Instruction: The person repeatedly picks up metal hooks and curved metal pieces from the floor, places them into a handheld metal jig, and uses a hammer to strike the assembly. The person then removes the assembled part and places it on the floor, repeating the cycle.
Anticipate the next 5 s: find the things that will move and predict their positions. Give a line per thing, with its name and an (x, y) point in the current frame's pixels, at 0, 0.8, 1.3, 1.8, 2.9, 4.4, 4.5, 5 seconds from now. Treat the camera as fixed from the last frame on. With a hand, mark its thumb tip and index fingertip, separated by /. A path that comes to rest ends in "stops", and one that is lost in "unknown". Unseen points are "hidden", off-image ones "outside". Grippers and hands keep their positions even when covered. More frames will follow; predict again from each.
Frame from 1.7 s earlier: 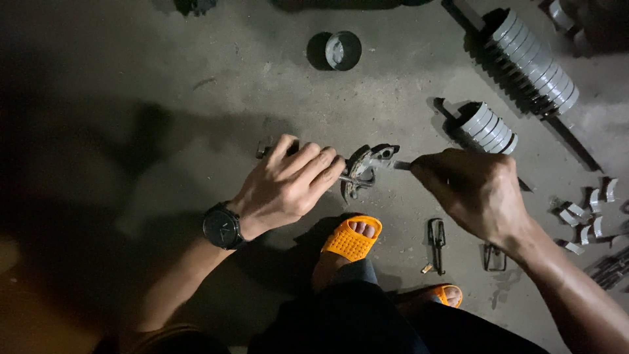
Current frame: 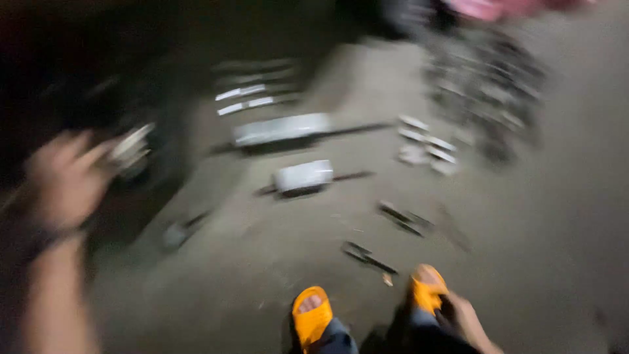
screw clamp with hex bolt: hidden hidden hidden hidden (524, 109) (242, 279) (256, 264) (350, 181)
curved brake shoe with pale gray face: (327, 172) (327, 172) (327, 172) (327, 172) (327, 172) (333, 170) (343, 172) (366, 208)
screw clamp with hex bolt: hidden (557, 125) (549, 125) (541, 146) stops
right hand: (431, 311)/(435, 293) (484, 261)/(485, 249) (555, 145)/(563, 139) (554, 152)/(564, 152) (523, 104)/(528, 108) (341, 187)/(345, 186) (350, 189)/(350, 188) (393, 240)/(400, 238)

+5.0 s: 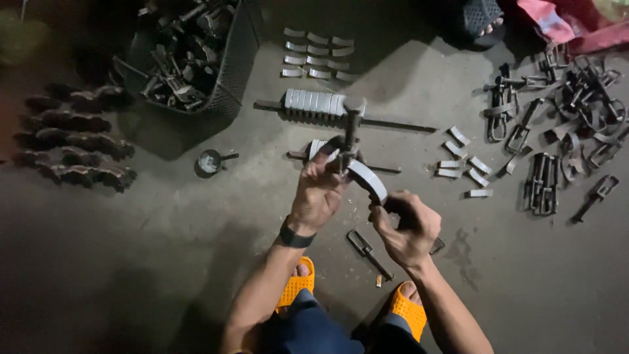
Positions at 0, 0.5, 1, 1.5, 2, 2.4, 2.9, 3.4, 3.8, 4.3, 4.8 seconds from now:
screw clamp with hex bolt: (350, 136) (366, 148) (343, 159) (311, 215) (316, 204) (367, 166) (395, 193) (397, 206) (385, 203) (327, 191) (327, 209)
curved brake shoe with pale gray face: (362, 173) (350, 174) (342, 181) (307, 216) (307, 208) (340, 181) (345, 186) (344, 194) (350, 193) (338, 195) (325, 217)
small curved brake lining: (479, 193) (479, 193) (479, 193) (479, 193) (472, 188) (391, 196) (364, 187) (365, 192) (365, 196) (339, 212) (320, 224)
left hand: (344, 177)/(341, 136) (344, 169)/(350, 164) (329, 171)/(342, 167) (299, 210)/(309, 201) (297, 208)/(307, 199) (330, 183)/(337, 165) (345, 200)/(345, 183) (351, 207)/(346, 194) (350, 193)/(352, 194) (337, 204)/(338, 198) (321, 207)/(327, 205)
right hand: (375, 203)/(382, 203) (355, 146)/(358, 147) (330, 158)/(329, 146) (428, 195)/(443, 165) (471, 184)/(473, 181) (393, 201)/(406, 211) (361, 207)/(374, 203) (363, 211)/(373, 218) (368, 203)/(378, 182) (395, 185)/(402, 156) (604, 178)/(597, 182)

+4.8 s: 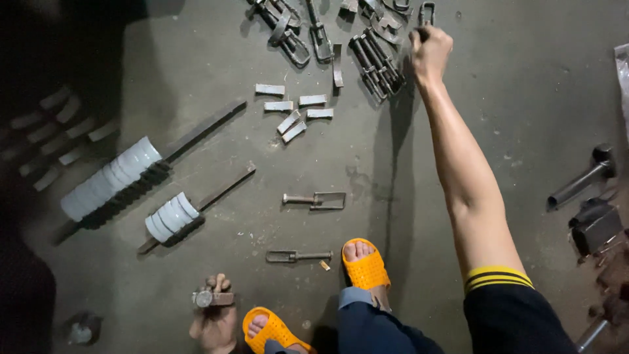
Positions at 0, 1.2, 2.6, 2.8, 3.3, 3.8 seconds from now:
screw clamp with hex bolt: (206, 298) (78, 326) outside outside (144, 352) (196, 323)
curved brake shoe with pale gray face: (215, 300) outside outside outside outside outside
curved steel backing strip: hidden outside outside outside outside (153, 353)
left hand: (197, 305)/(203, 292) outside/(88, 349) outside outside outside outside/(155, 342)
right hand: (411, 31)/(409, 38) outside outside outside (169, 333)/(173, 322) (220, 307)/(245, 303)

